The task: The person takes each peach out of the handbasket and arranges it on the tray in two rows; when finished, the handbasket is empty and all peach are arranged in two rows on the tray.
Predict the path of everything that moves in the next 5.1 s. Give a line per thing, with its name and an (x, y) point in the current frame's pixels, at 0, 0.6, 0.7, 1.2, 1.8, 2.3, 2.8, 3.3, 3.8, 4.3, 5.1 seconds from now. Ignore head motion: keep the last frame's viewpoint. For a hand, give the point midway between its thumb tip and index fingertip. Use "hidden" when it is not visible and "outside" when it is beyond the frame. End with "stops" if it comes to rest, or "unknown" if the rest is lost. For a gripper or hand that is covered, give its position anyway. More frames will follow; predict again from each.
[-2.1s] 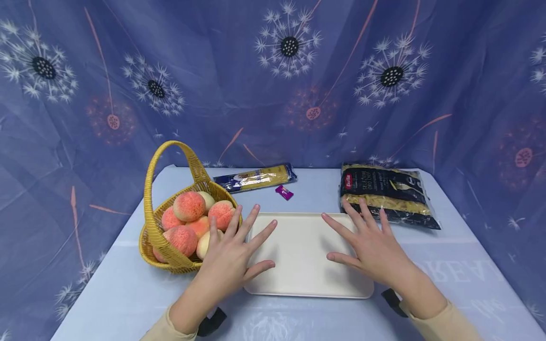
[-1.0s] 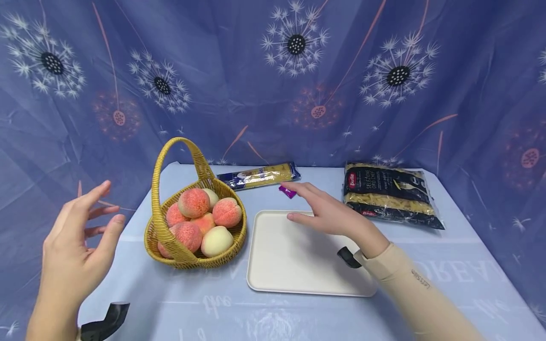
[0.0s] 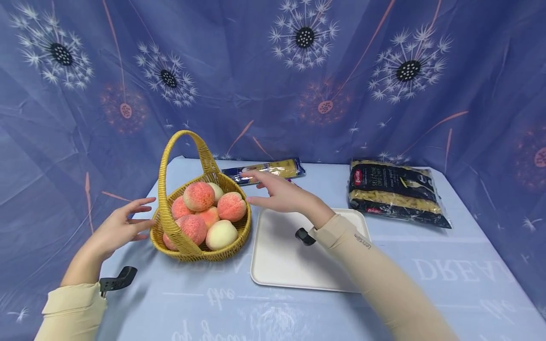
pink and cream peach: (199, 197) (199, 197) (199, 197) (199, 197) (199, 197) (200, 197) (207, 189) (229, 181) (258, 186) (272, 199) (275, 211)
right hand: (242, 187) (213, 177) (208, 176) (194, 180) (188, 190) (190, 192) (197, 184) (223, 176) (253, 183) (267, 197) (272, 210)

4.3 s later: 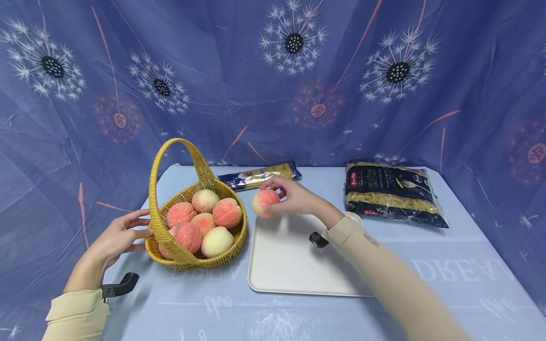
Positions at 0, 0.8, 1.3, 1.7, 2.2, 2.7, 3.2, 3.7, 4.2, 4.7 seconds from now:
pink and cream peach: (266, 204) (270, 215) (270, 218) stops
right hand: (262, 201) (267, 214) (266, 217) (263, 217) (262, 218) (263, 217) (258, 201) (235, 195) (215, 199) (217, 206)

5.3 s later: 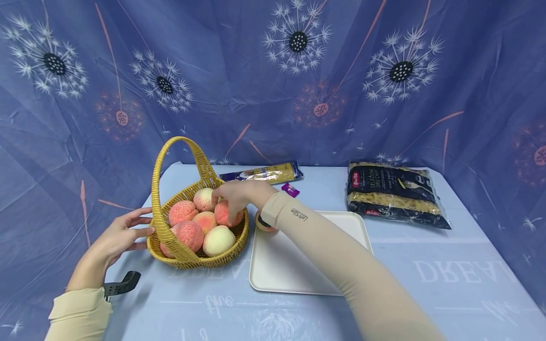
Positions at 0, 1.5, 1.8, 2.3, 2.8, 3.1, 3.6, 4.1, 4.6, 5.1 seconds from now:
pink peach: (228, 212) (226, 208) (227, 204) (230, 195) (251, 187) (264, 186) (279, 189) (288, 196) (292, 205) (295, 210)
right hand: (221, 217) (221, 209) (222, 205) (227, 196) (249, 187) (261, 185) (276, 189) (287, 196) (294, 205) (298, 210)

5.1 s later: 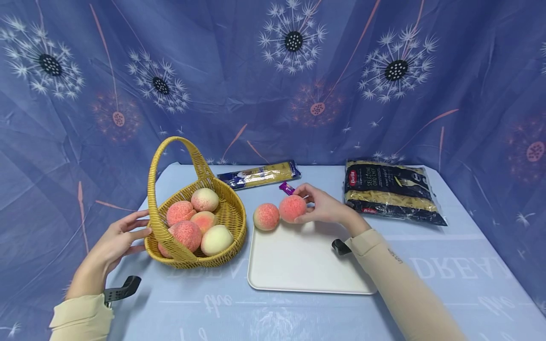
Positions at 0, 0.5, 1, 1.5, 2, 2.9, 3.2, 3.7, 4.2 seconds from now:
right hand: (295, 209) (295, 215) (294, 215) (293, 215) (293, 214) (293, 207) (285, 195) (254, 194) (207, 203)

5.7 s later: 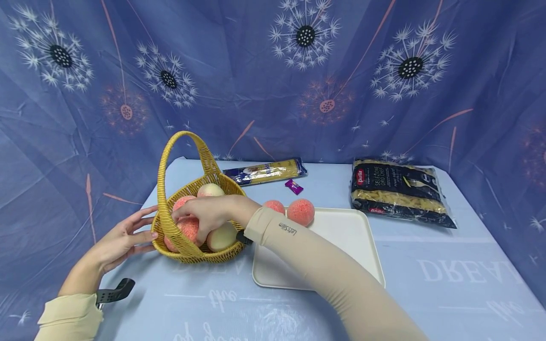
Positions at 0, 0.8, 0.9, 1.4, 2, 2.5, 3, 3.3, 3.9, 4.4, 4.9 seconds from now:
speckled pink peach: (189, 230) (209, 207) (213, 204) (243, 190) (286, 187) (312, 195) (329, 204) (333, 208) (332, 212) stops
right hand: (182, 236) (200, 212) (206, 209) (236, 193) (282, 187) (309, 196) (328, 204) (331, 208) (329, 214) stops

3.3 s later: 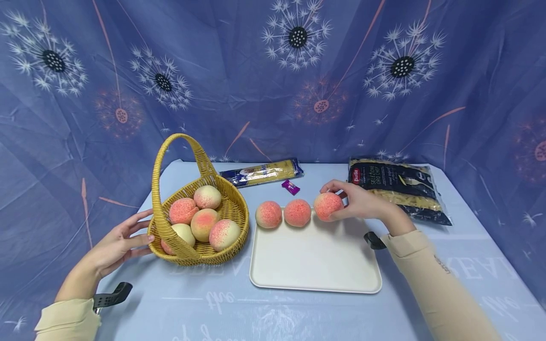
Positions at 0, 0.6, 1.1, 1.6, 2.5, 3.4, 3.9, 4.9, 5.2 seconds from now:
right hand: (326, 207) (325, 214) (322, 212) (321, 213) (320, 208) (320, 211) (321, 214) (320, 208) (314, 197)

